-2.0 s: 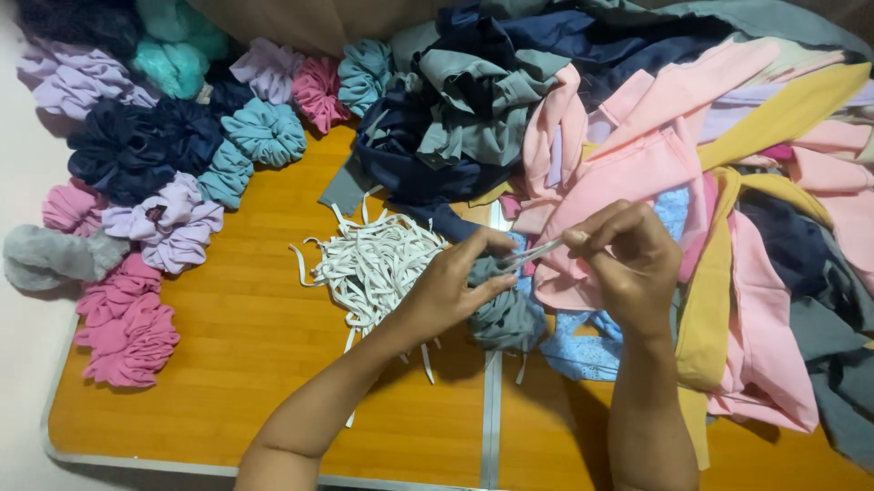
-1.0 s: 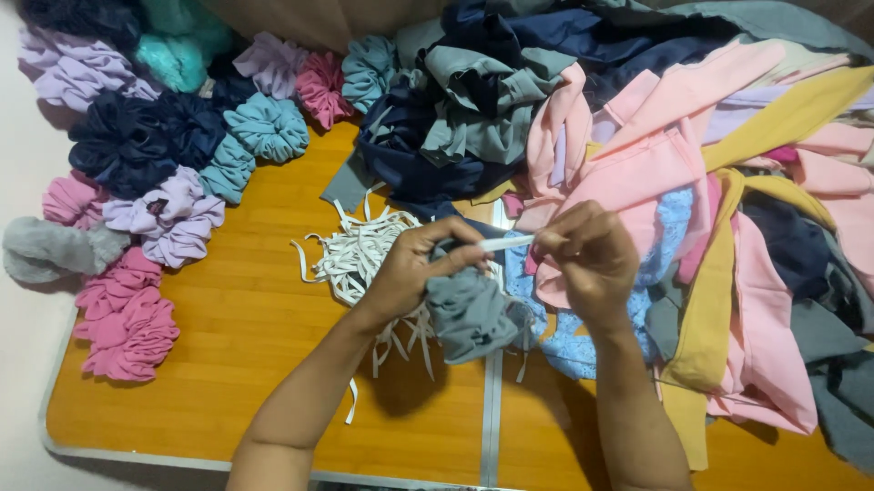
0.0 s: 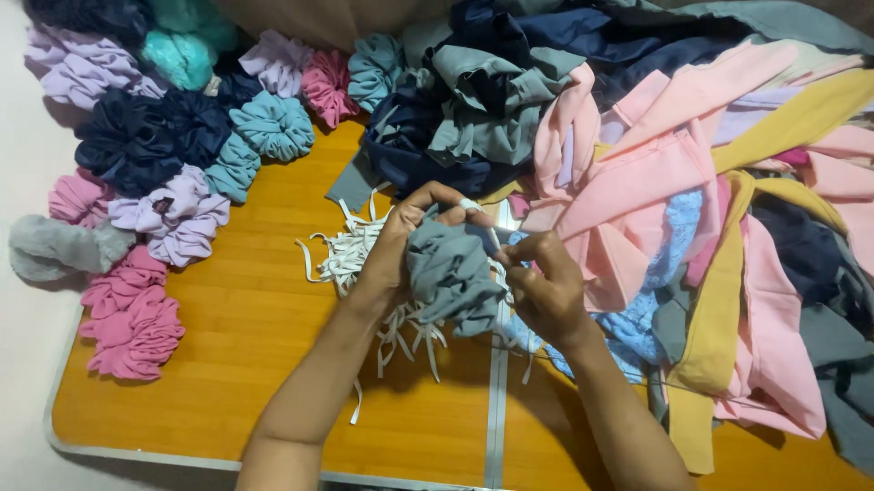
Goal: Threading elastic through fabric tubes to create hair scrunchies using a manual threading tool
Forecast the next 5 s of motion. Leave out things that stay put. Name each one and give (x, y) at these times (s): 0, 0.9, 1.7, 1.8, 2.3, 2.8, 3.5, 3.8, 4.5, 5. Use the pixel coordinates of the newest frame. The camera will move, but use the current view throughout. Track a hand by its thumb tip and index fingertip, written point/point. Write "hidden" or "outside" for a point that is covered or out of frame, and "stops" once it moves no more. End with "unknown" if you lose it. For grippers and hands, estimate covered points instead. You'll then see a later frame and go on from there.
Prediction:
grey-green scrunchie with white elastic: (453, 273) (505, 312) (512, 303) (509, 298) (501, 280) (498, 284) (496, 283) (494, 282) (490, 283) (492, 274)
left hand: (476, 211)/(484, 209) (508, 259)/(515, 263) (510, 252)/(519, 257) (511, 253)/(519, 255) (507, 256)/(517, 254) (501, 243)/(513, 244) (500, 248)/(509, 249) (512, 246)/(486, 227) (514, 249)/(510, 239) (514, 243)/(519, 229)
right hand: (497, 255)/(507, 279) (520, 274)/(515, 239) (523, 259)/(522, 258) (524, 254)/(521, 255) (523, 253)/(522, 256) (516, 244)/(517, 247) (522, 240)/(523, 239) stops

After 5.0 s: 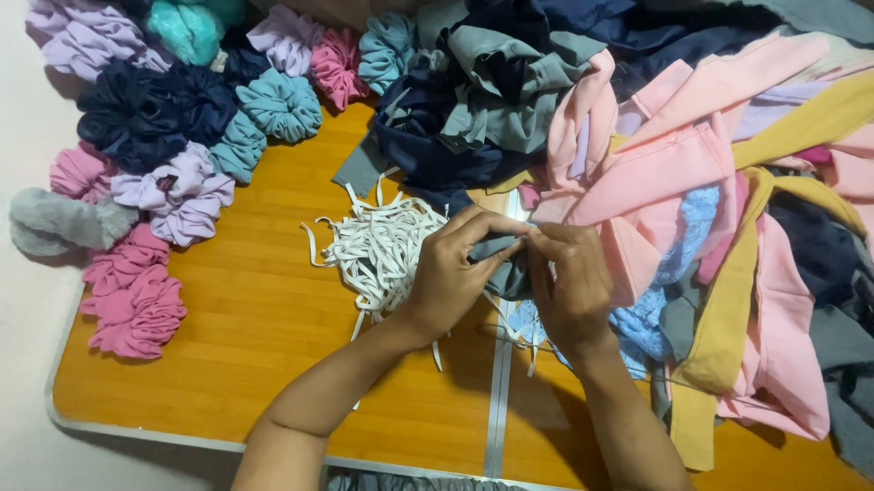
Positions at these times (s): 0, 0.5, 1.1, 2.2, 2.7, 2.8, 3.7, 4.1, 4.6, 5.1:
grey-green scrunchie with white elastic: (504, 270) (501, 268) (504, 278) (516, 279) (512, 274) (515, 274) (519, 286) (526, 309) (516, 251) (532, 244)
left hand: (528, 238)/(534, 225) (515, 232)/(524, 222) (514, 240)/(508, 229) (529, 241)/(497, 236) (525, 245)/(514, 227) (529, 248)/(525, 216) (529, 247)/(526, 245) (547, 267)/(541, 276) (500, 208)/(511, 214) (515, 253)/(513, 201)
right hand: (533, 233)/(533, 237) (522, 229)/(524, 230) (524, 242)/(535, 241) (532, 238)/(532, 234) (575, 214)/(571, 215) (571, 215)/(568, 215) (558, 220)/(557, 218) (590, 215)/(591, 217) (492, 310)/(525, 199) (571, 246)/(581, 195)

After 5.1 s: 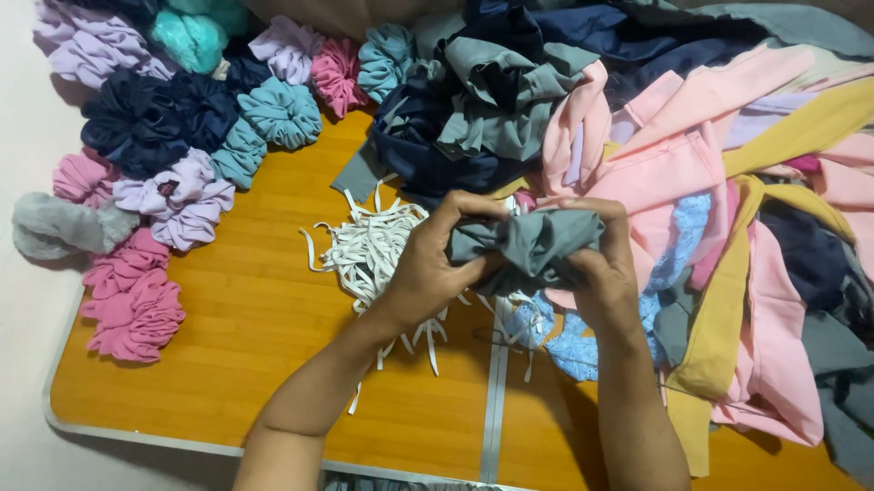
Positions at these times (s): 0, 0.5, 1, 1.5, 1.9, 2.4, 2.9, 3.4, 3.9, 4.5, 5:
grey-green scrunchie with white elastic: (526, 248) (504, 247) (514, 238) (524, 243) (540, 235) (539, 238) (530, 252) (520, 242) (532, 235) (524, 230) (541, 230)
left hand: (509, 257)/(506, 206) (516, 250)/(484, 221) (502, 244)/(479, 206) (499, 241)/(503, 208) (525, 252)/(529, 227) (524, 261)/(529, 252) (531, 265)/(537, 245) (502, 234)/(507, 254) (520, 243)/(515, 242) (505, 239)/(499, 236) (539, 284)/(521, 230)
right hand: (565, 250)/(574, 201) (523, 247)/(554, 227) (550, 243)/(558, 226) (542, 237)/(539, 222) (552, 250)/(542, 237) (556, 251)/(546, 242) (568, 236)/(559, 231) (528, 246)/(530, 225) (553, 245)/(543, 239) (535, 250)/(522, 245) (530, 242)/(538, 230)

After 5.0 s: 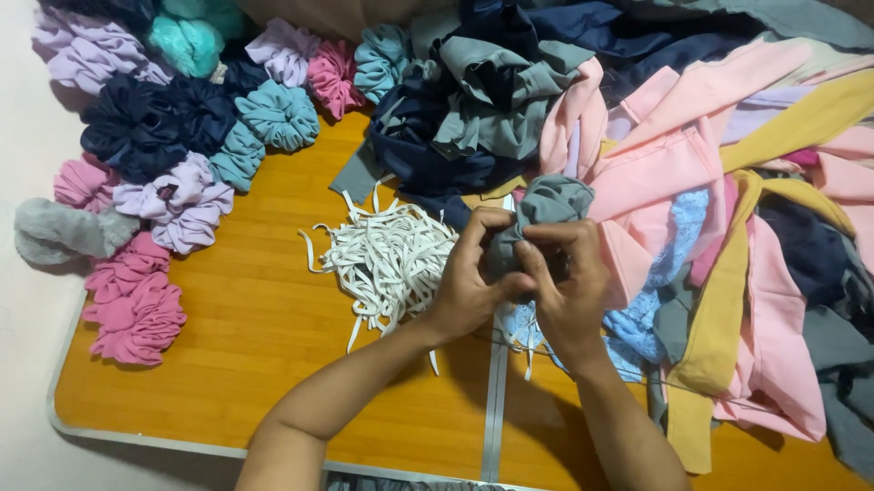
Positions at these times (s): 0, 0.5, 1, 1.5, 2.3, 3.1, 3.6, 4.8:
grey-green scrunchie with white elastic: (535, 229) (521, 251) (526, 256) (591, 236) (520, 250) (546, 236) (543, 239) (526, 206)
left hand: (534, 283)/(516, 229) (493, 223)/(483, 223) (492, 245)/(521, 213) (474, 209)/(451, 215) (492, 247)/(504, 188) (496, 217)/(478, 164) (527, 264)/(500, 215) (494, 245)/(475, 202)
right hand: (525, 241)/(533, 229) (539, 232)/(545, 199) (557, 212)/(548, 182) (651, 201)/(654, 173) (557, 216)/(549, 197) (556, 233)/(583, 170) (577, 228)/(628, 149) (566, 240)/(600, 173)

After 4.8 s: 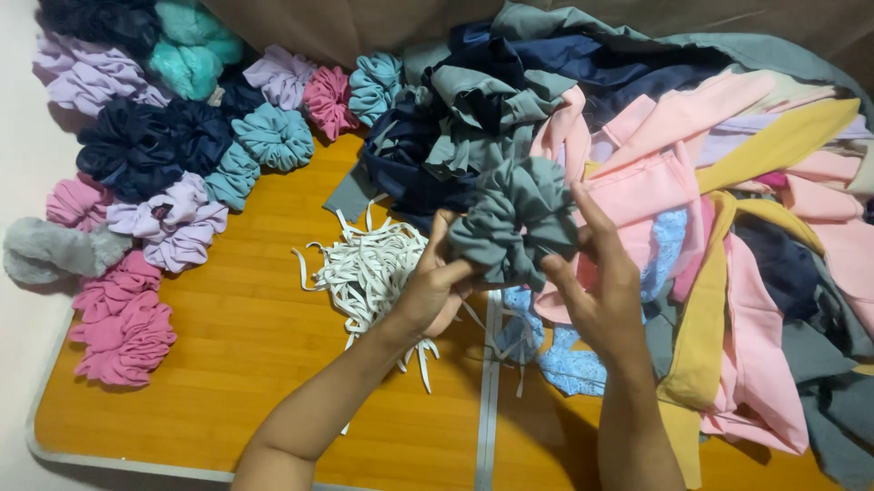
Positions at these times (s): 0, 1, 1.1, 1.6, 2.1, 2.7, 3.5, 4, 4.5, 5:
grey-green scrunchie with white elastic: (516, 222) (531, 259) (528, 262) (527, 269) (505, 273) (506, 259) (522, 258) (496, 247) (288, 48) (308, 78)
left hand: (486, 259)/(468, 218) (485, 244)/(473, 202) (510, 260)/(495, 215) (482, 239)/(477, 228) (496, 255)/(488, 237) (477, 221)/(475, 216) (506, 257)/(517, 223) (488, 239)/(470, 180) (272, 74)/(228, 55) (304, 100)/(263, 61)
right hand: (554, 254)/(585, 191) (520, 265)/(546, 219) (519, 265)/(544, 223) (521, 293)/(539, 209) (519, 256)/(520, 233) (538, 229)/(548, 237) (519, 254)/(529, 234) (547, 245)/(563, 192) (639, 298)/(635, 268) (662, 326)/(660, 298)

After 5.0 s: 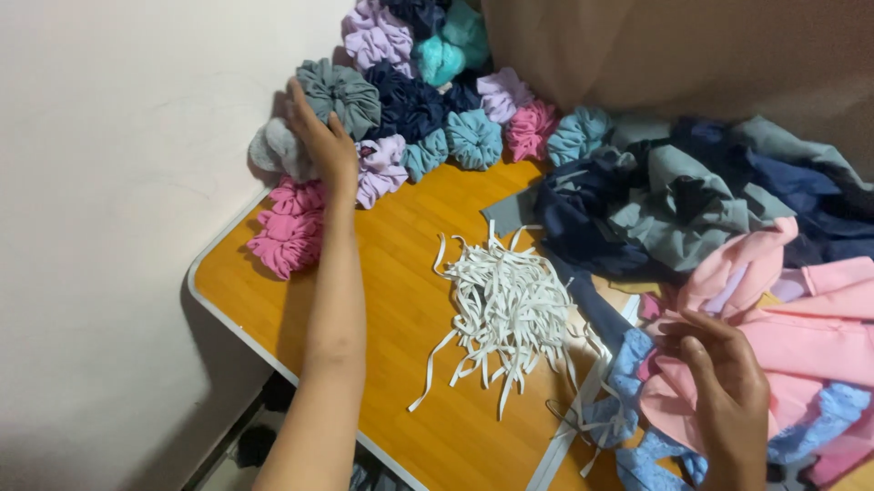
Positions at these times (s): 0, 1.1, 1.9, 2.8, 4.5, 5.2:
grey-green scrunchie with white elastic: (335, 98) (147, 227) stops
pink fabric tube: (789, 341) (789, 341) (789, 341) (634, 295) (494, 380) (543, 285)
light blue patterned fabric strip: (653, 461) (648, 381) (619, 403) (721, 424) stops
left hand: (329, 118)/(292, 82) (496, 278)/(508, 258) (557, 311)/(567, 331) (566, 283)/(565, 276) (122, 316)/(140, 312) (619, 316)/(626, 255)
right hand: (687, 342)/(684, 314) (559, 378)/(568, 370) (579, 340)/(578, 340) (552, 342)/(559, 333) (619, 289)/(674, 251) (653, 277)/(650, 237)

